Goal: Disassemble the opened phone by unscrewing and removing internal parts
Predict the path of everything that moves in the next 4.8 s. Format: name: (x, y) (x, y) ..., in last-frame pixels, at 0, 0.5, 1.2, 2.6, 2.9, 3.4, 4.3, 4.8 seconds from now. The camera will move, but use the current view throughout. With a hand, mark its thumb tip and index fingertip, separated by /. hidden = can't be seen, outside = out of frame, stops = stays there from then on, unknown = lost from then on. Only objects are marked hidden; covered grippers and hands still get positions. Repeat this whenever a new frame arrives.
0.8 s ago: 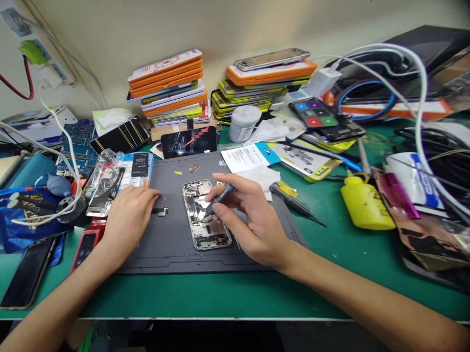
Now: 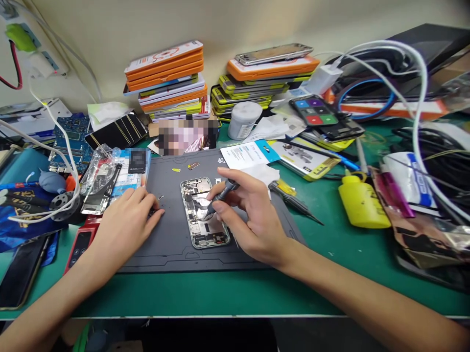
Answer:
gray precision screwdriver: (220, 198) (204, 213) hidden (202, 219) stops
left hand: (160, 209)/(153, 211) (163, 207)/(150, 219) (181, 226)/(178, 238) (189, 235)/(189, 237) (185, 233)/(184, 242) (186, 231)/(182, 240) (185, 230)/(182, 239) (189, 232)/(187, 235)
right hand: (218, 206)/(218, 173) (202, 223)/(194, 197) (195, 234)/(172, 224) (206, 226)/(196, 201) stops

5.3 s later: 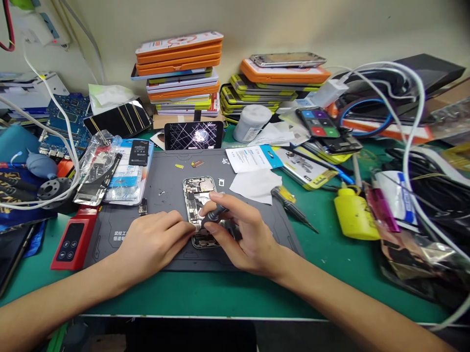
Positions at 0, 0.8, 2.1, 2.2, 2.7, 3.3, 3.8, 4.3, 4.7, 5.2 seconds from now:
gray precision screwdriver: (212, 215) (214, 214) (214, 216) (214, 216) (214, 216) (214, 216) (213, 215) (211, 215) (209, 222) (205, 225)
right hand: (211, 226)/(210, 198) (210, 226)/(216, 194) (209, 225)/(215, 196) (209, 226)/(214, 196) (208, 227)/(213, 197) (209, 227)/(214, 198) (210, 226)/(212, 198) (212, 225)/(205, 197) (207, 229)/(200, 209) (220, 232)/(195, 215)

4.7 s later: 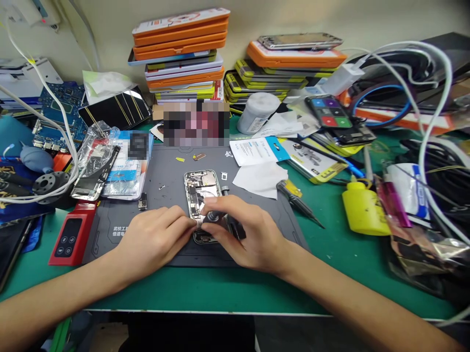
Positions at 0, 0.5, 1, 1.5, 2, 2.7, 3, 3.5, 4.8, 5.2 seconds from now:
gray precision screwdriver: (211, 217) (207, 221) (219, 213) (222, 214) (224, 213) (225, 216) (229, 214) (229, 213) (227, 215) (224, 217)
left hand: (193, 227)/(189, 229) (193, 229)/(190, 227) (194, 228)/(192, 226) (192, 228)/(191, 229) (192, 229)/(193, 228) (197, 227)/(195, 230) (196, 229)/(195, 231) (193, 226)/(194, 231) (154, 196)/(151, 199) (156, 193)/(156, 195)
right hand: (209, 225)/(202, 204) (222, 228)/(197, 211) (213, 225)/(218, 196) (215, 225)/(233, 197) (219, 224)/(234, 197) (217, 228)/(234, 202) (219, 227)/(237, 199) (219, 225)/(238, 196) (221, 225)/(227, 198) (219, 226)/(220, 200)

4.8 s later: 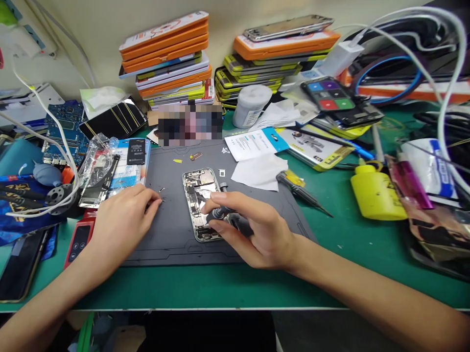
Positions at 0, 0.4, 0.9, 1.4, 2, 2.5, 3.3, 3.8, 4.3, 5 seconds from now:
gray precision screwdriver: (217, 213) (215, 215) (215, 215) (250, 178) (248, 162) (243, 171) (239, 168) (241, 169) (245, 170) (201, 226)
gray precision screwdriver: (224, 188) (224, 188) (224, 188) (224, 188) (224, 188) (224, 188) (234, 204) (233, 186) (227, 196) (227, 196)
left hand: (155, 200)/(152, 203) (156, 197)/(157, 199) (152, 197)/(159, 197) (164, 200)/(167, 196) (189, 226)/(187, 231) (189, 227)/(187, 231) (190, 228)/(187, 231) (190, 228)/(187, 232) (185, 224)/(184, 229) (185, 224)/(184, 229)
right hand: (216, 223)/(210, 198) (215, 224)/(205, 200) (215, 224)/(206, 198) (239, 189)/(250, 139) (243, 175)/(242, 145) (247, 174)/(232, 166) (231, 195)/(235, 200) (232, 192)/(239, 194) (238, 183)/(230, 155) (208, 235)/(197, 208)

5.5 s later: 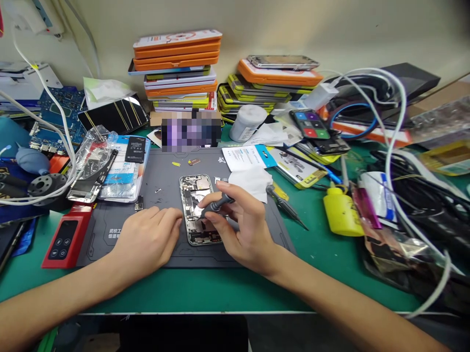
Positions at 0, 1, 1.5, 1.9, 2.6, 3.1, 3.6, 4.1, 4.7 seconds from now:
gray precision screwdriver: (216, 205) (237, 179) (247, 190) stops
gray precision screwdriver: (229, 201) (229, 201) (222, 197) (232, 189) (196, 206) (196, 203) (193, 206) (193, 208) (196, 203)
left hand: (179, 219)/(178, 223) (180, 220)/(178, 224) (181, 221)/(177, 225) (180, 222)/(176, 228) (175, 225)/(172, 234) stops
right hand: (211, 216)/(217, 187) (239, 180)/(230, 171) (219, 195)/(228, 198) (228, 193)/(231, 187) (204, 216)/(204, 189) (203, 216)/(199, 188) (202, 218)/(196, 191) (202, 220)/(193, 192) (203, 219)/(200, 190)

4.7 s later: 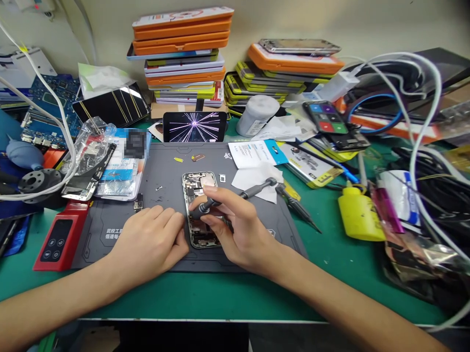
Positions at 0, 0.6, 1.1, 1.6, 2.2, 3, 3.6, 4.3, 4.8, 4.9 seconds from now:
gray precision screwdriver: (204, 207) (201, 210) (201, 211) (200, 214) (200, 214) (211, 208) (284, 155) (279, 194) hidden hidden
left hand: (178, 225)/(175, 235) (179, 225)/(175, 234) (181, 225)/(176, 234) (187, 225)/(179, 230) (185, 226)/(180, 228) (187, 225)/(184, 225) (182, 223)/(174, 234) (180, 223)/(178, 229) (182, 224)/(181, 226) (183, 224)/(181, 227)
right hand: (207, 220)/(206, 190) (203, 222)/(200, 194) (214, 220)/(200, 197) (208, 224)/(197, 197) (210, 223)/(197, 199) (211, 220)/(222, 185) (275, 157)/(264, 146) (294, 170)/(275, 165) (282, 168)/(272, 164) (274, 174)/(261, 168)

